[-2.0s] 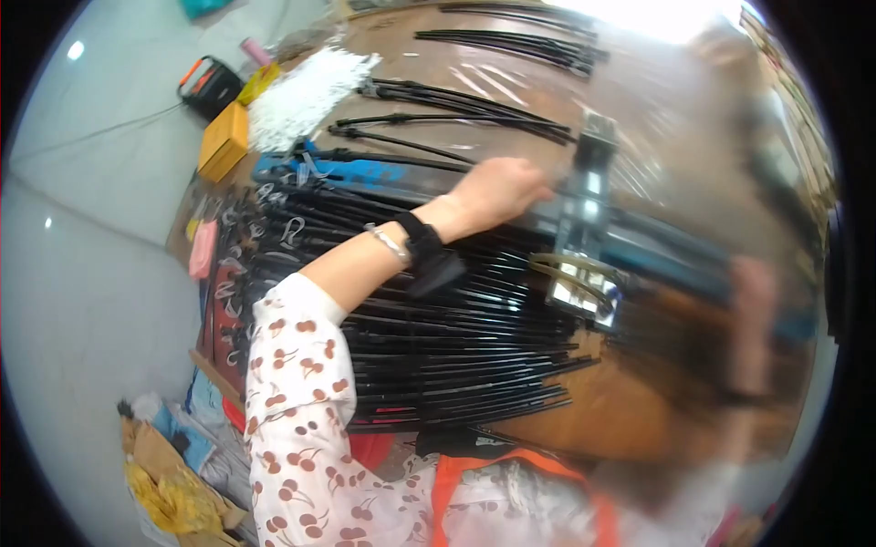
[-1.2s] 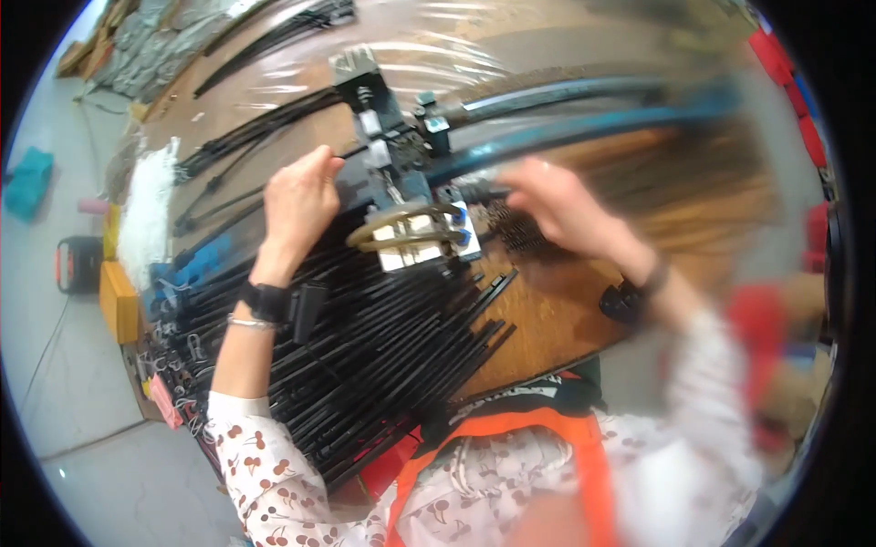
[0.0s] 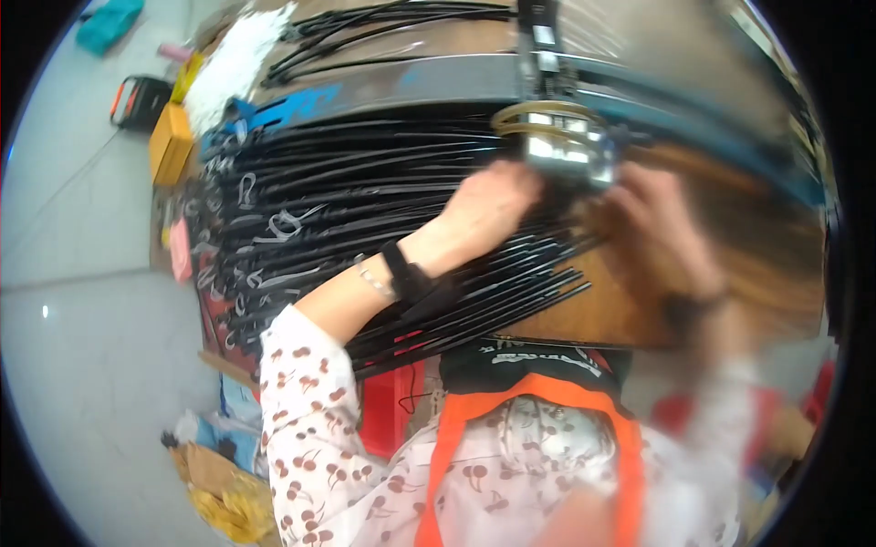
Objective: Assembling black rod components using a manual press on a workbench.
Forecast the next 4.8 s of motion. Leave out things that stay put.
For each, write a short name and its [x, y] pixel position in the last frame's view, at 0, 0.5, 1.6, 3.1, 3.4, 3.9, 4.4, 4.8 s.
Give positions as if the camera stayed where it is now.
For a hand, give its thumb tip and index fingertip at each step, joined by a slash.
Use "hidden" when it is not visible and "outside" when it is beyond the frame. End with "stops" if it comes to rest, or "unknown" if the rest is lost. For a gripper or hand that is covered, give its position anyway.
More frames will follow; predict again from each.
black umbrella shaft rod: hidden [468, 257] [600, 15] [244, 126] [235, 121] [253, 108] [344, 55] [333, 73]
long coil spring: hidden hidden [734, 126] outside outside outside hidden hidden
left hand: [517, 203]/[518, 190] [553, 243]/[560, 226] [604, 62]/[646, 54] [284, 86]/[280, 67] [269, 89]/[265, 72] [276, 94]/[271, 81] [471, 49]/[480, 43] [495, 62]/[485, 63]
right hand: [607, 197]/[609, 182] [629, 250]/[618, 211] [722, 157]/[740, 133] [474, 67]/[475, 65] [482, 19]/[481, 17] [474, 60]/[480, 57] [745, 119]/[743, 113] [732, 118]/[731, 112]

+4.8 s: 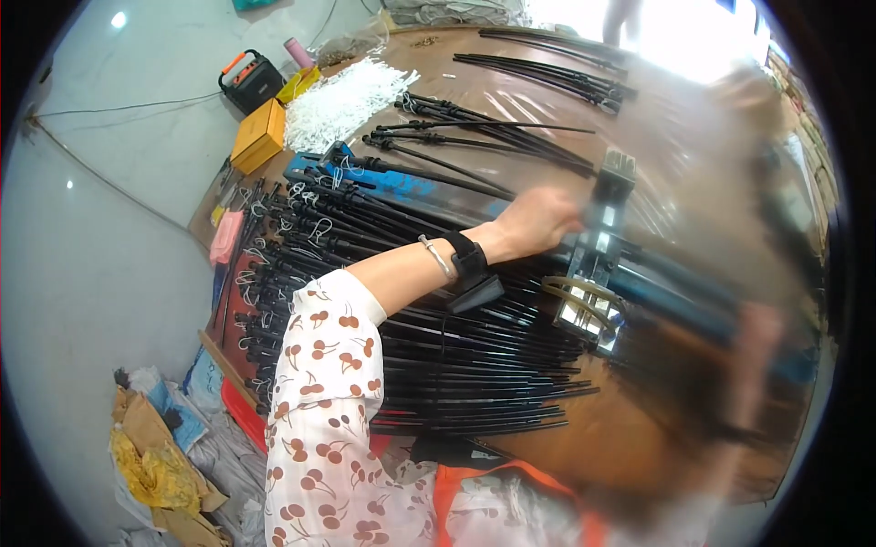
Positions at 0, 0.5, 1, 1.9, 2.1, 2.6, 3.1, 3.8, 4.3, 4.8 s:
black umbrella shaft rod: [458, 183] [496, 191] [507, 199] [509, 161] [509, 161] hidden hidden hidden hidden hidden
black umbrella shaft rod: hidden hidden hidden hidden hidden [486, 323] [543, 355] [680, 282] [648, 242] [480, 131]
long coil spring: hidden hidden hidden hidden hidden [682, 397] [696, 435] [748, 392] [731, 348] [731, 188]
left hand: [579, 229]/[571, 225] [575, 223]/[560, 222] [569, 218]/[563, 215] [509, 328]/[514, 317] [515, 326]/[523, 315] [518, 340]/[534, 331] [567, 367]/[600, 361] [688, 316]/[712, 320] [652, 264]/[683, 274] [506, 133]/[513, 113]
right hand: [748, 314]/[749, 309] [664, 356]/[672, 337] [645, 325]/[647, 307] [619, 361]/[619, 357] [621, 368]/[621, 360] [609, 366]/[610, 355] [630, 396]/[652, 374] [730, 366]/[763, 349] [709, 346]/[736, 329] [657, 245]/[654, 234]

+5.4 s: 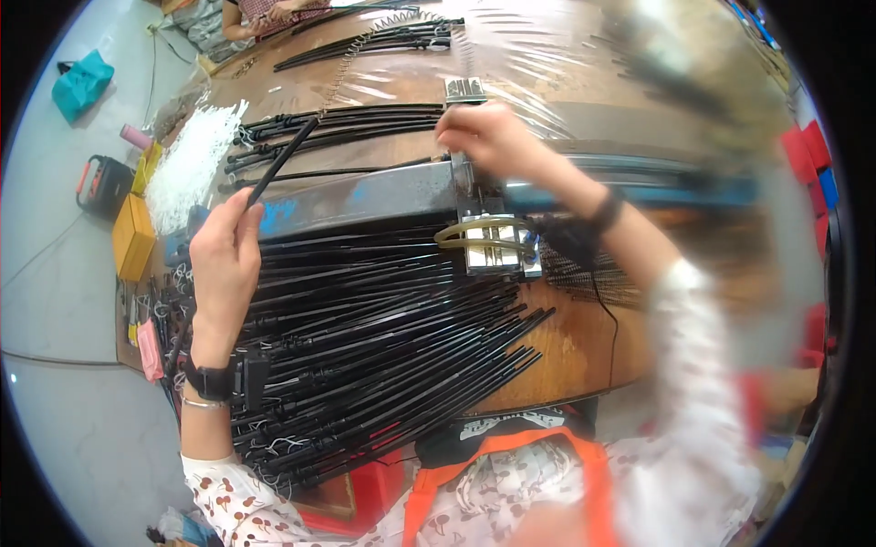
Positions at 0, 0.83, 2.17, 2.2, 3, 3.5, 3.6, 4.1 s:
black umbrella shaft rod: [235, 226] [239, 227] [339, 184] [340, 183] [340, 147] [350, 139] [350, 139] hidden
long coil spring: [397, 18] [393, 37] hidden hidden hidden hidden hidden hidden
left hand: [255, 207]/[250, 190] [267, 203]/[260, 190] [441, 171]/[429, 173] [438, 170]/[425, 172] [373, 152]/[374, 144] [423, 309]/[429, 294] [421, 308]/[434, 286] [471, 321]/[487, 298]
right hand: [443, 144]/[441, 139] [421, 172]/[420, 166] [614, 221]/[613, 203] [608, 231]/[606, 213] [551, 284]/[556, 274] [553, 279]/[554, 271] [551, 284]/[549, 268] [549, 303]/[544, 290]

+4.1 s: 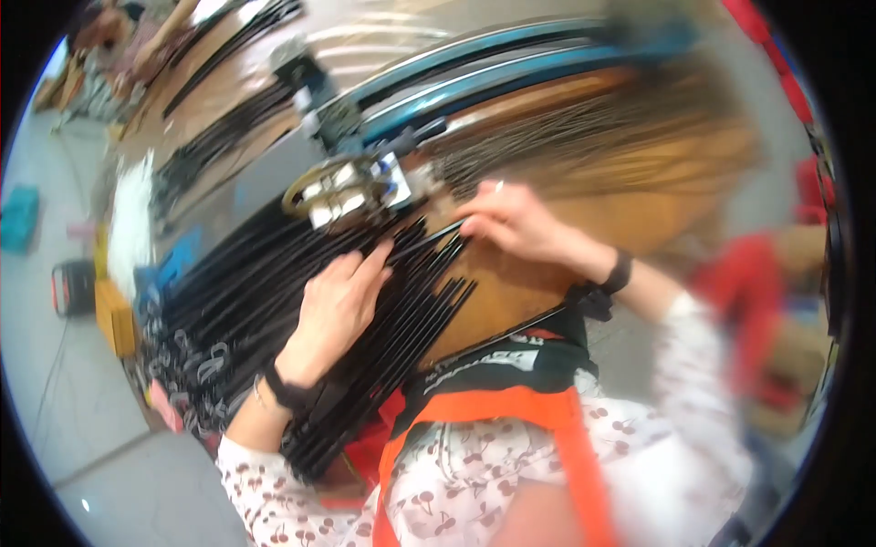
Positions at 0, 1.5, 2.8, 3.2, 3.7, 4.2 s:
black umbrella shaft rod: [342, 290] [228, 150] [167, 273] [206, 207] [210, 210] [223, 191]
long coil spring: [582, 181] [475, 64] [323, 90] hidden hidden hidden
left hand: [386, 276]/[391, 248] [234, 150]/[251, 118] [194, 233]/[193, 214] [290, 148]/[282, 156] [304, 140]/[296, 141] [292, 145]/[288, 150]
right hand: [466, 228]/[455, 216] [500, 106]/[505, 66] [507, 38]/[502, 37] [561, 40]/[556, 32] [523, 63]/[504, 50] [452, 147]/[437, 127]

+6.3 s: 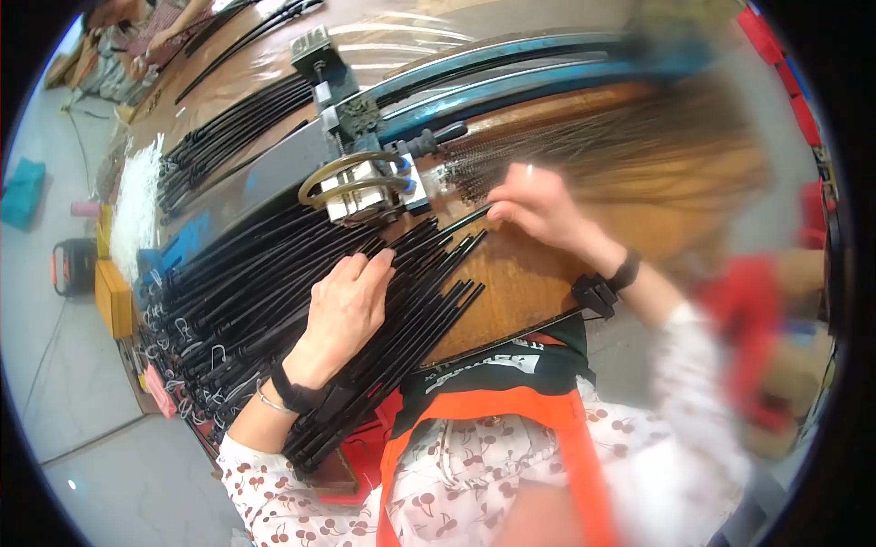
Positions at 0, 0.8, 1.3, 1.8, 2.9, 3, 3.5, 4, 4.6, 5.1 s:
black umbrella shaft rod: [359, 284] [407, 100] [415, 86] [280, 134] [162, 263] [165, 257] [216, 189] [236, 178] [233, 190] [221, 132]
long coil spring: [609, 167] [635, 119] [639, 117] [553, 95] [235, 35] [310, 34] hidden hidden hidden hidden
left hand: [390, 272]/[393, 254] [464, 101]/[484, 82] [473, 94]/[492, 75] [372, 124]/[399, 93] [173, 236]/[165, 226] [187, 222]/[180, 212] [315, 127]/[303, 136] [321, 128]/[317, 129] [303, 147]/[295, 152] [255, 146]/[251, 136]
right hand: [492, 216]/[491, 199] [618, 109]/[629, 72] [595, 113]/[616, 64] [537, 111]/[537, 75] [365, 74]/[375, 72] [459, 47]/[465, 48] [594, 43]/[593, 37] [554, 91]/[536, 71] [451, 166]/[442, 146] [527, 285]/[523, 274]

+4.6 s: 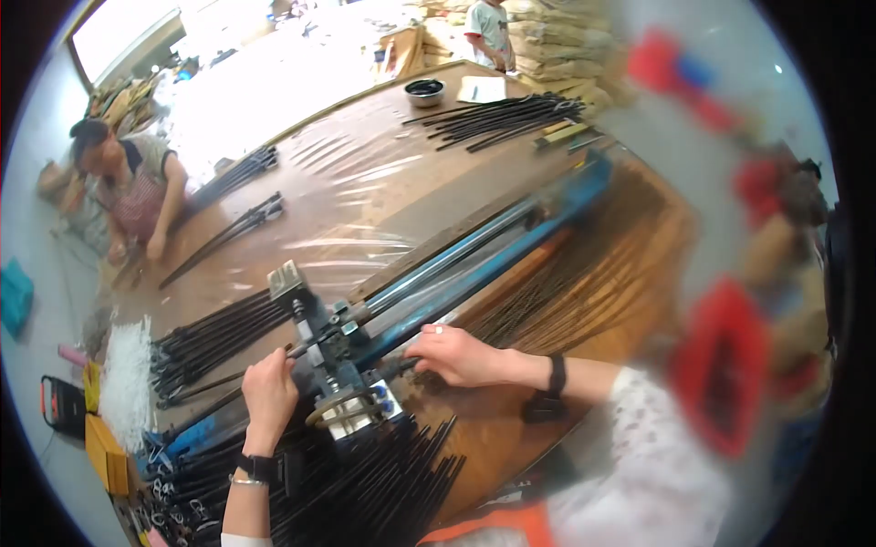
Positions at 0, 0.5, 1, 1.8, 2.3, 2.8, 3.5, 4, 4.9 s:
black umbrella shaft rod: [235, 397] [217, 344] hidden hidden hidden hidden hidden hidden hidden
black umbrella shaft rod: hidden hidden hidden [325, 477] [345, 468] [321, 333] [267, 390] [158, 445] [233, 373]
long coil spring: hidden hidden hidden hidden [531, 349] [519, 256] [440, 299] [265, 211] hidden
left hand: [289, 360]/[283, 364] [248, 359]/[243, 349] [359, 463]/[349, 459] [359, 462]/[352, 459] [381, 454]/[381, 438] [363, 335]/[376, 305] [280, 382]/[289, 361] [166, 433]/[157, 423] [298, 342]/[289, 341]
right hand: [414, 366]/[403, 353] [502, 436]/[496, 429] [439, 416]/[434, 413] [416, 400]/[421, 398] [448, 415]/[425, 406] [505, 262]/[514, 218] [445, 310]/[433, 283] [297, 328]/[297, 320] [505, 205]/[505, 203]

